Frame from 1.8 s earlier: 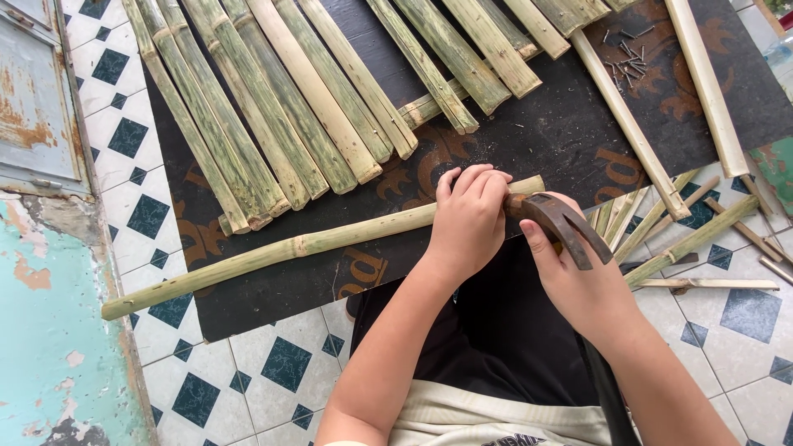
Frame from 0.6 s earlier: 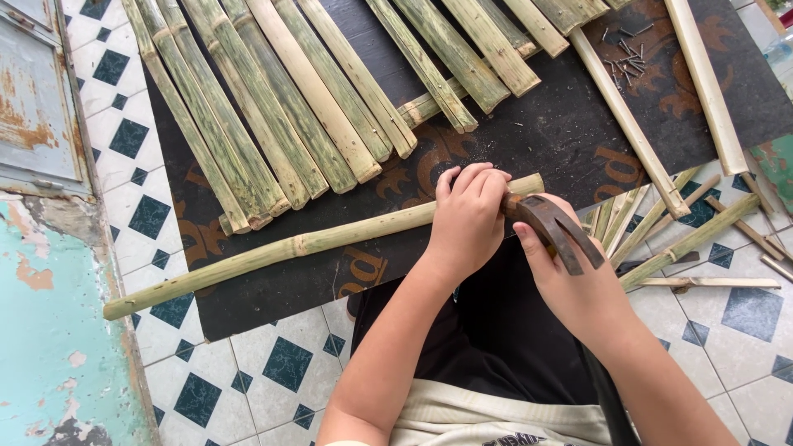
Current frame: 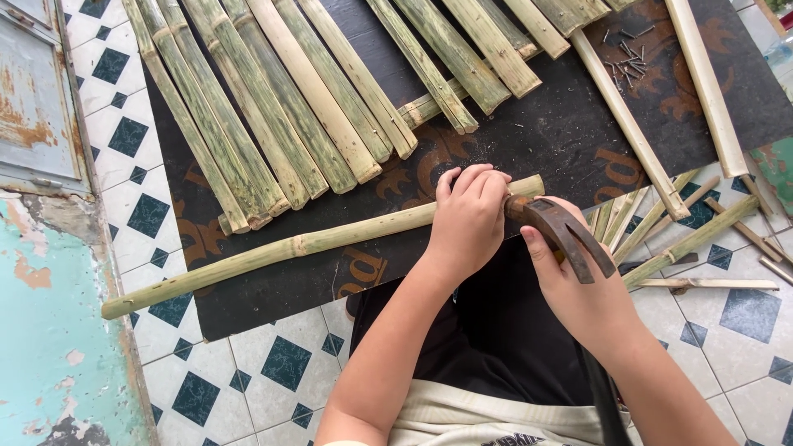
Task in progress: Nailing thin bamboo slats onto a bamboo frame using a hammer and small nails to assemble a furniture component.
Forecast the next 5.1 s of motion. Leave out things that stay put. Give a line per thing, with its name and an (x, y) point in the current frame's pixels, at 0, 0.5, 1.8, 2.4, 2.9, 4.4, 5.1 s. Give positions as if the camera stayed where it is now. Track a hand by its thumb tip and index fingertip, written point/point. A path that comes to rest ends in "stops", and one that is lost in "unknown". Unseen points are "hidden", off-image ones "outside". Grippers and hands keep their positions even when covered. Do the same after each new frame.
claw hammer with black handle: (564, 233) (560, 231) (560, 229) (557, 229) (555, 242) (583, 230) (566, 233)
right hand: (521, 221)/(535, 200) (518, 221)/(532, 203) (521, 220)/(534, 195) (515, 224)/(527, 196) (512, 243)/(520, 211) (539, 235)/(549, 205) (527, 239)/(526, 213)

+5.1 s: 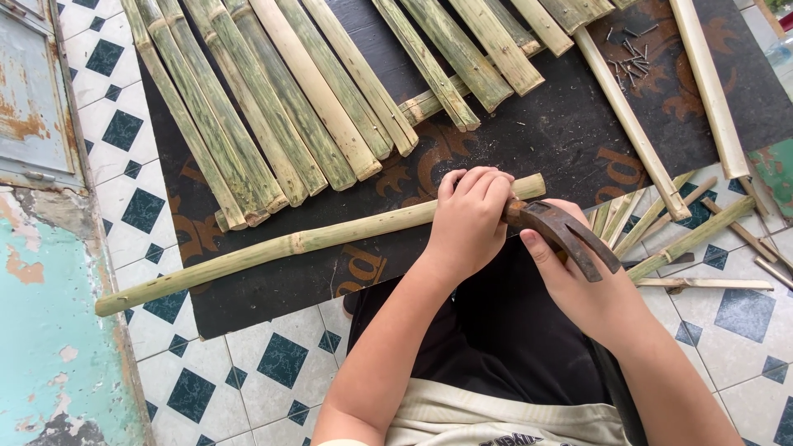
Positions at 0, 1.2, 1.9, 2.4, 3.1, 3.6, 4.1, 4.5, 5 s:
claw hammer with black handle: (565, 233) (557, 231) (571, 226) (570, 226) (571, 226) (565, 225) (577, 224) (594, 221) (605, 225)
right hand: (526, 239)/(525, 213) (519, 232)/(524, 211) (526, 218)/(538, 204) (526, 220)/(539, 206) (529, 219)/(542, 205) (522, 221)/(537, 207) (540, 223)/(546, 205) (552, 216)/(556, 206) (560, 223)/(564, 204)

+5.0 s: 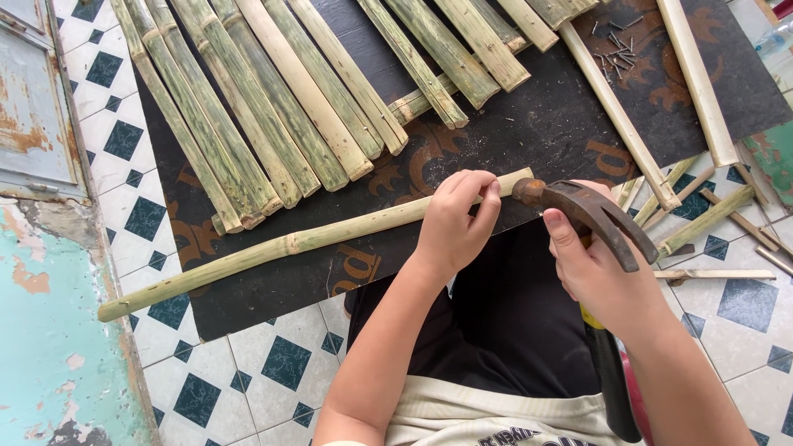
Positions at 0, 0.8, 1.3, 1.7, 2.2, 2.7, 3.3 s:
claw hammer with black handle: (595, 217) (584, 219) (574, 225) (558, 218) (551, 215) (549, 214) (556, 209)
right hand: (550, 216)/(554, 197) (541, 220)/(544, 203) (531, 228)/(538, 202) (521, 223)/(527, 198) (523, 220)/(528, 192) (523, 223)/(524, 194) (523, 216)/(527, 183)

